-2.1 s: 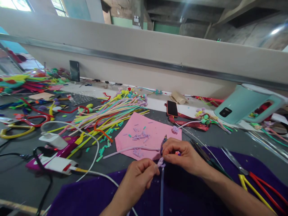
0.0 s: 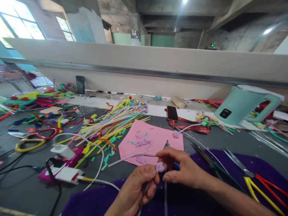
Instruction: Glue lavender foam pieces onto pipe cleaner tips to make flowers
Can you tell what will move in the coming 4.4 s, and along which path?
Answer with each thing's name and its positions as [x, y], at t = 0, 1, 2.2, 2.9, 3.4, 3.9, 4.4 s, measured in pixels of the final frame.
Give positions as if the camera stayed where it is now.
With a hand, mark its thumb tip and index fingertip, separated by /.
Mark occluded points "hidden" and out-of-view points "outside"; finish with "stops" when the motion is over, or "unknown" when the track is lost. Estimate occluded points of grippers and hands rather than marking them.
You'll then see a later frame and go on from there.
lavender flower on pipe cleaner stem: [159, 169] [154, 165] [146, 145] [130, 153] [118, 155] [83, 195] outside
plain lavender pipe cleaner: [134, 155] [134, 155] [134, 155] [134, 155] [132, 157] [131, 158] [131, 192]
left hand: [155, 169]/[158, 182] [157, 170]/[158, 177] [147, 150]/[150, 149] [129, 149]/[131, 153] [119, 154]/[123, 159] [88, 204]/outside outside
right hand: [164, 181]/[157, 157] [165, 168]/[163, 153] [166, 174]/[170, 179] [164, 157]/[170, 165] [139, 163]/[139, 168] [150, 134]/[149, 136] [139, 185]/[142, 180]

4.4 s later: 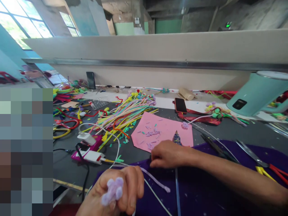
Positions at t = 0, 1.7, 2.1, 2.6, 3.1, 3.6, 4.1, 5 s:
lavender flower on pipe cleaner stem: [113, 191] hidden [137, 172] [160, 144] [167, 139] [168, 145] [169, 146] [169, 148]
plain lavender pipe cleaner: [146, 172] [141, 148] [152, 147] [145, 140] stops
right hand: [152, 166]/[154, 163] [155, 130]/[151, 131] [164, 130]/[162, 132] [167, 138]/[162, 137] [173, 133]/[171, 139] [172, 150]/[164, 141] [172, 153]/[165, 145] [170, 149]/[166, 146]

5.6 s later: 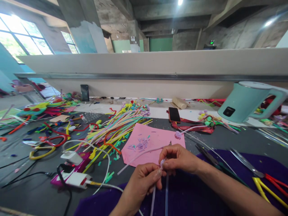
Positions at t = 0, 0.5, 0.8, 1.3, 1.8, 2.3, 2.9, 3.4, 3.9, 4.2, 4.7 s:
lavender flower on pipe cleaner stem: [162, 164] [161, 163] [162, 164] [161, 165] [163, 167] [163, 167] [164, 167] [152, 162] [156, 163] [160, 166] [163, 169]
left hand: [162, 168]/[164, 178] [161, 166]/[160, 173] [162, 169]/[162, 176] [162, 168]/[160, 177] [164, 169]/[161, 178] [164, 170]/[161, 178] [163, 170]/[161, 178] [152, 163]/[154, 172] [155, 164]/[159, 175] [160, 169]/[163, 179] [163, 172]/[166, 182]
right hand: [163, 167]/[161, 164] [163, 159]/[158, 159] [164, 149]/[157, 158] [168, 150]/[170, 155] [164, 177]/[159, 165] [164, 175]/[160, 167] [166, 184]/[156, 162] [166, 145]/[171, 153] [162, 156]/[163, 160] [165, 168]/[159, 157] [167, 172]/[158, 162]

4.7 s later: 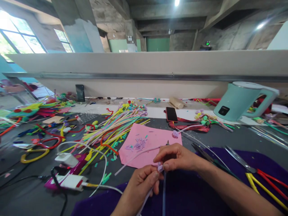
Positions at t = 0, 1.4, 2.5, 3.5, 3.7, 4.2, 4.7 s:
lavender flower on pipe cleaner stem: [160, 168] [150, 156] [149, 158] [146, 160] [146, 163] [147, 164] [149, 167]
left hand: [160, 171]/[163, 181] [152, 163]/[153, 153] [146, 162]/[148, 158] [154, 170]/[149, 158] [153, 173]/[150, 156] [152, 170]/[149, 156] [146, 161]/[151, 161]
right hand: [164, 171]/[155, 161] [150, 176]/[149, 186] [152, 167]/[156, 178] [152, 168]/[155, 171] [152, 167]/[157, 171] [152, 166]/[155, 174] [154, 168]/[150, 173]

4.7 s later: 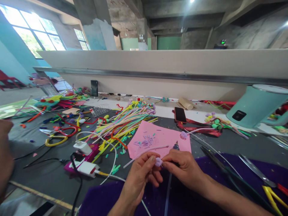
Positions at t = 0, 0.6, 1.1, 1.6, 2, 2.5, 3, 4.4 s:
lavender flower on pipe cleaner stem: [159, 163] [159, 164] [159, 165] [159, 165] [160, 165] [160, 166] [159, 165] [161, 155]
left hand: [156, 157]/[160, 157] [160, 169]/[160, 157] [156, 166]/[159, 161] [158, 167]/[159, 162] [159, 168]/[159, 163] [160, 168]/[159, 165] [159, 169]/[158, 159] [166, 166]/[164, 162]
right hand: [163, 164]/[160, 169] [164, 166]/[165, 173] [163, 166]/[164, 173] [163, 166]/[162, 173] [164, 165]/[161, 170] [163, 166]/[159, 171] [163, 165]/[160, 170] [164, 160]/[162, 162]

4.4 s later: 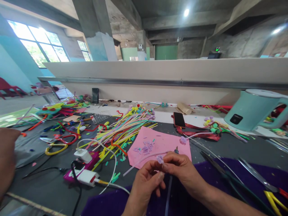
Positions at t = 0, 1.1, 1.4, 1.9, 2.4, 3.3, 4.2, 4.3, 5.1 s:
left hand: [165, 172]/[164, 168] [161, 165]/[157, 168] [162, 163]/[159, 167] [164, 166]/[161, 170] [164, 164]/[161, 169] [160, 161]/[157, 163] [163, 164]/[160, 167] [162, 164]/[160, 166] [162, 162]/[162, 174]
right hand: [163, 166]/[162, 167] [169, 162]/[168, 163] [168, 162]/[167, 161] [165, 163]/[167, 164] [168, 161]/[168, 165] [166, 157]/[165, 162] [166, 159]/[168, 166] [166, 157]/[167, 165] [170, 167]/[165, 157]

